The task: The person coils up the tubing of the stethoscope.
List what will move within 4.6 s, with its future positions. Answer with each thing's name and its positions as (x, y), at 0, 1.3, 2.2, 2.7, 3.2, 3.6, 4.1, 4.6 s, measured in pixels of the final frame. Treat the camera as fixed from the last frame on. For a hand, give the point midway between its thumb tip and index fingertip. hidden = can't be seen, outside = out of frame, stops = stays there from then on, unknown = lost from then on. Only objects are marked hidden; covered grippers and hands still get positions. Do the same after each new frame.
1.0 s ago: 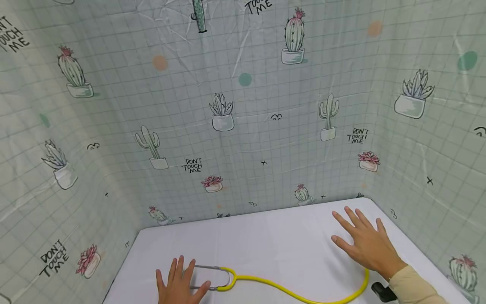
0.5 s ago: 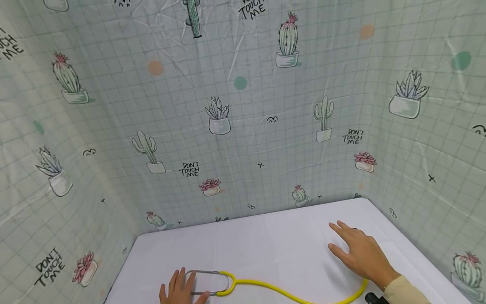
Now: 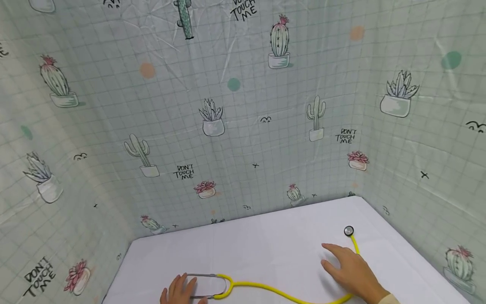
left hand: (205, 288) (204, 286) (206, 284) (205, 291) (202, 293) (195, 287) (189, 292) (194, 292)
right hand: (322, 251) (309, 287) (310, 288) (309, 288) (309, 286) (309, 286) (308, 287) (305, 293)

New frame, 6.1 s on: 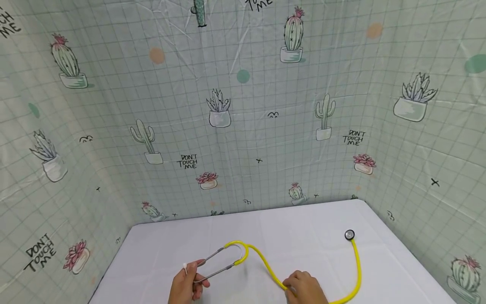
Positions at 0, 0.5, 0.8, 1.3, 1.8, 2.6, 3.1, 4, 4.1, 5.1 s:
yellow stethoscope: (264, 259) (260, 259) (255, 262) (252, 259) (258, 258) (260, 270) (263, 273) (267, 270) (267, 270) (255, 261)
left hand: (202, 257) (207, 251) (211, 251) (217, 251) (222, 255) (228, 262) (231, 267) (240, 270) (240, 269) (226, 268)
right hand: (285, 286) (272, 281) (264, 282) (251, 285) (252, 274) (258, 253) (258, 253) (257, 260) (258, 261) (261, 277)

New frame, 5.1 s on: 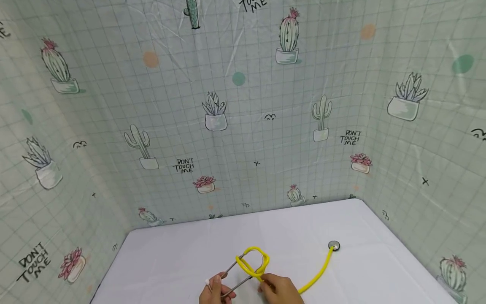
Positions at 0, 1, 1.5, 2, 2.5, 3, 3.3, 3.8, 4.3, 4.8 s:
yellow stethoscope: (254, 265) (245, 258) (244, 252) (246, 251) (253, 261) (259, 272) (265, 279) (265, 282) stops
left hand: (224, 273) (214, 271) (212, 261) (215, 258) (225, 261) (232, 266) (237, 268) (238, 269) stops
right hand: (260, 281) (271, 278) (266, 275) (265, 276) (264, 265) (261, 261) (260, 261) (256, 261) (259, 257) (260, 259)

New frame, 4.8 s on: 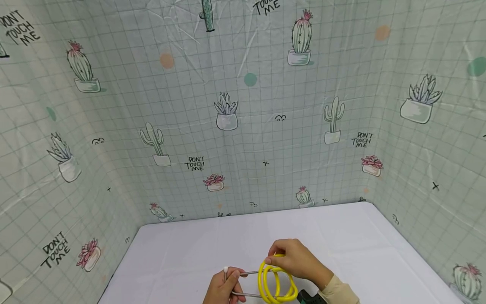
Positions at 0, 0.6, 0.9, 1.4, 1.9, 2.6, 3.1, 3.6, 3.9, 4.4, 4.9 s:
yellow stethoscope: (273, 282) (269, 276) (263, 266) (260, 254) (252, 248) (250, 247) (251, 252) (254, 257) (257, 259) (260, 263) (263, 264)
left hand: (246, 270) (241, 267) (237, 262) (231, 256) (224, 251) (222, 252) (224, 254) (228, 257) (232, 258) (236, 262) (238, 264)
right hand: (268, 258) (272, 252) (272, 255) (271, 264) (268, 271) (262, 282) (264, 280) (267, 274) (267, 272) (269, 270) (273, 263)

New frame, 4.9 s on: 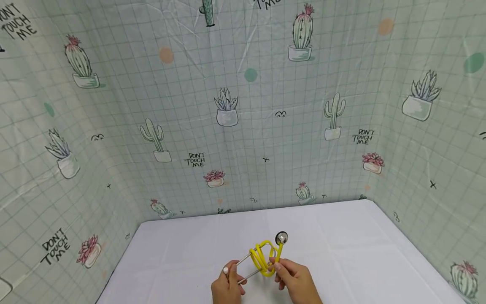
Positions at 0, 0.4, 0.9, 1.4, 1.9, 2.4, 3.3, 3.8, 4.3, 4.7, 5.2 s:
yellow stethoscope: (263, 259) (264, 258) (263, 256) (266, 256) (267, 259) (267, 261) (265, 264) (264, 265) (269, 270) (270, 268) (269, 263)
left hand: (238, 259) (238, 258) (238, 255) (240, 254) (242, 256) (244, 258) (242, 266) (241, 266) (245, 268) (246, 264) (246, 257)
right hand: (273, 259) (282, 254) (281, 256) (282, 259) (283, 257) (282, 255) (278, 258) (281, 257) (289, 259) (290, 258) (291, 256)

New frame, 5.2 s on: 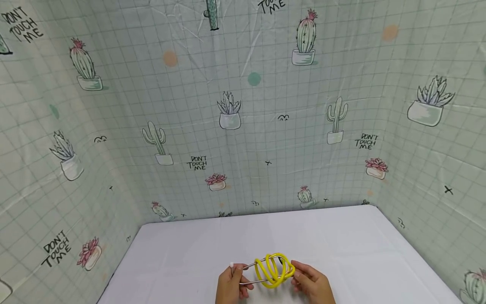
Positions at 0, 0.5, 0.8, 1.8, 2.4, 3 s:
yellow stethoscope: (270, 271) (271, 270) (272, 264) (276, 250) (282, 249) (280, 247)
left hand: (246, 264) (247, 262) (248, 257) (254, 247) stops
right hand: (293, 264) (293, 263) (294, 256) (297, 243) (303, 245) (301, 242)

